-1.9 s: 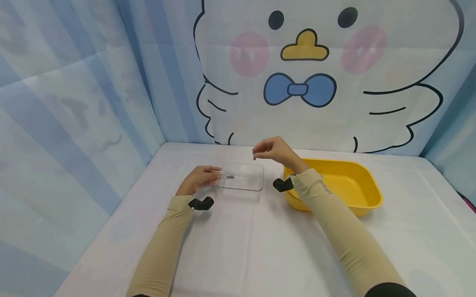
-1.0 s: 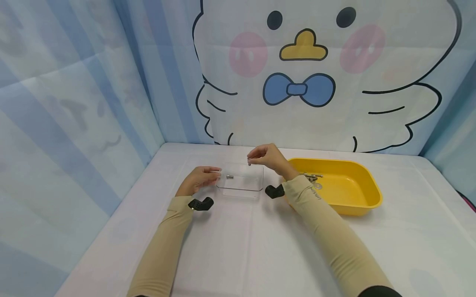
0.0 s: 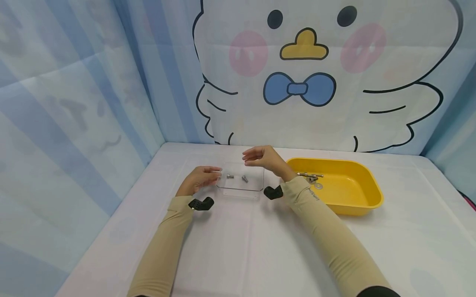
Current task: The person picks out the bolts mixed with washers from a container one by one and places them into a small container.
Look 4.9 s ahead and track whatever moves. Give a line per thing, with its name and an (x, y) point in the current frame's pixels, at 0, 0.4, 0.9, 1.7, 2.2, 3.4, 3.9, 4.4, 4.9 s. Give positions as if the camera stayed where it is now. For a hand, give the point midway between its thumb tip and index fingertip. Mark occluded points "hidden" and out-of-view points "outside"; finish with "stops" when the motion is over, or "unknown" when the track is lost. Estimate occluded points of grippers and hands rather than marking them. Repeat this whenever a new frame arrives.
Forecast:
right hand: (246, 159) (246, 158) (254, 154) (277, 151) (290, 151) (310, 168) (312, 174) (312, 178) (311, 180)

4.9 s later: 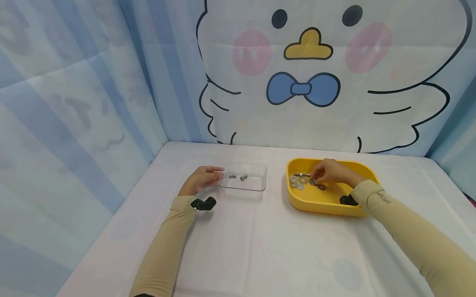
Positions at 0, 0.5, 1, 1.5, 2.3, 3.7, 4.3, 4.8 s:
short silver bolt: (314, 181) (314, 182) (314, 182) (314, 182) (311, 176) (301, 150) (292, 147) (286, 145)
right hand: (314, 181) (314, 183) (314, 183) (314, 183) (312, 176) (301, 150) (293, 147) (287, 145)

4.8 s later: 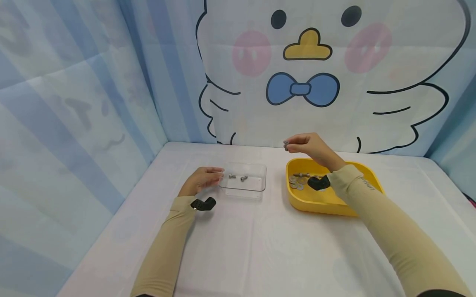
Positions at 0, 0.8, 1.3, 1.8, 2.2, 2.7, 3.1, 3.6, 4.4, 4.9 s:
short silver bolt: (286, 145) (275, 144) (269, 145) (264, 146) (261, 148) (255, 150) (251, 153) (247, 157) (241, 160) (238, 162)
right hand: (286, 145) (276, 144) (271, 144) (266, 146) (263, 148) (258, 150) (253, 153) (249, 157) (243, 160) (239, 162)

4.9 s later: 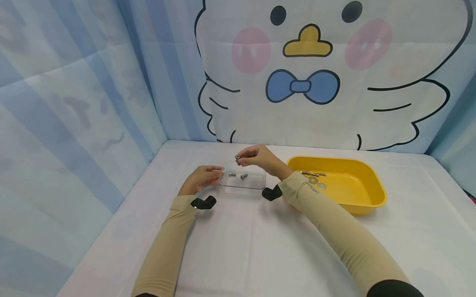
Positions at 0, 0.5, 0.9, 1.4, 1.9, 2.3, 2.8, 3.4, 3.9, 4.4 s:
short silver bolt: (238, 160) (236, 163) (235, 166) (235, 167) (229, 183) stops
right hand: (239, 160) (237, 163) (237, 167) (237, 167) (236, 167) (237, 166) (244, 164) (265, 160) (288, 163) (301, 169)

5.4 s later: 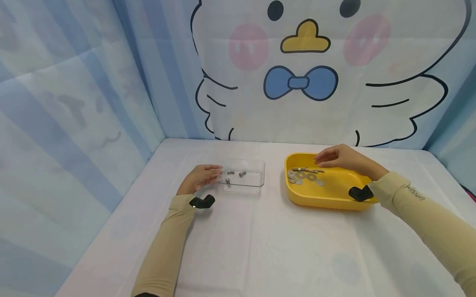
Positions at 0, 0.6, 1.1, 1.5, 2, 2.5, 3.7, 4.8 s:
right hand: (317, 163) (320, 162) (317, 163) (317, 166) (320, 169) (324, 170) (325, 171) (329, 178)

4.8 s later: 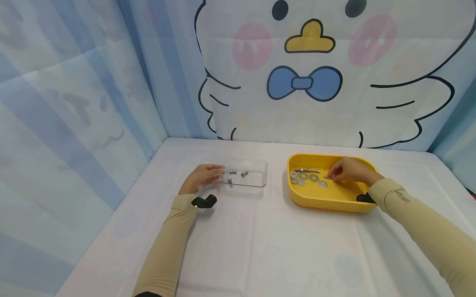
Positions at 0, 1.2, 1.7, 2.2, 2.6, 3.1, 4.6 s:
long thin silver bolt: (329, 177) (330, 174) (332, 165) (333, 152) (330, 148) (322, 146) (284, 148)
right hand: (332, 180) (328, 175) (330, 167) (330, 156) (328, 151) (321, 148) (284, 149)

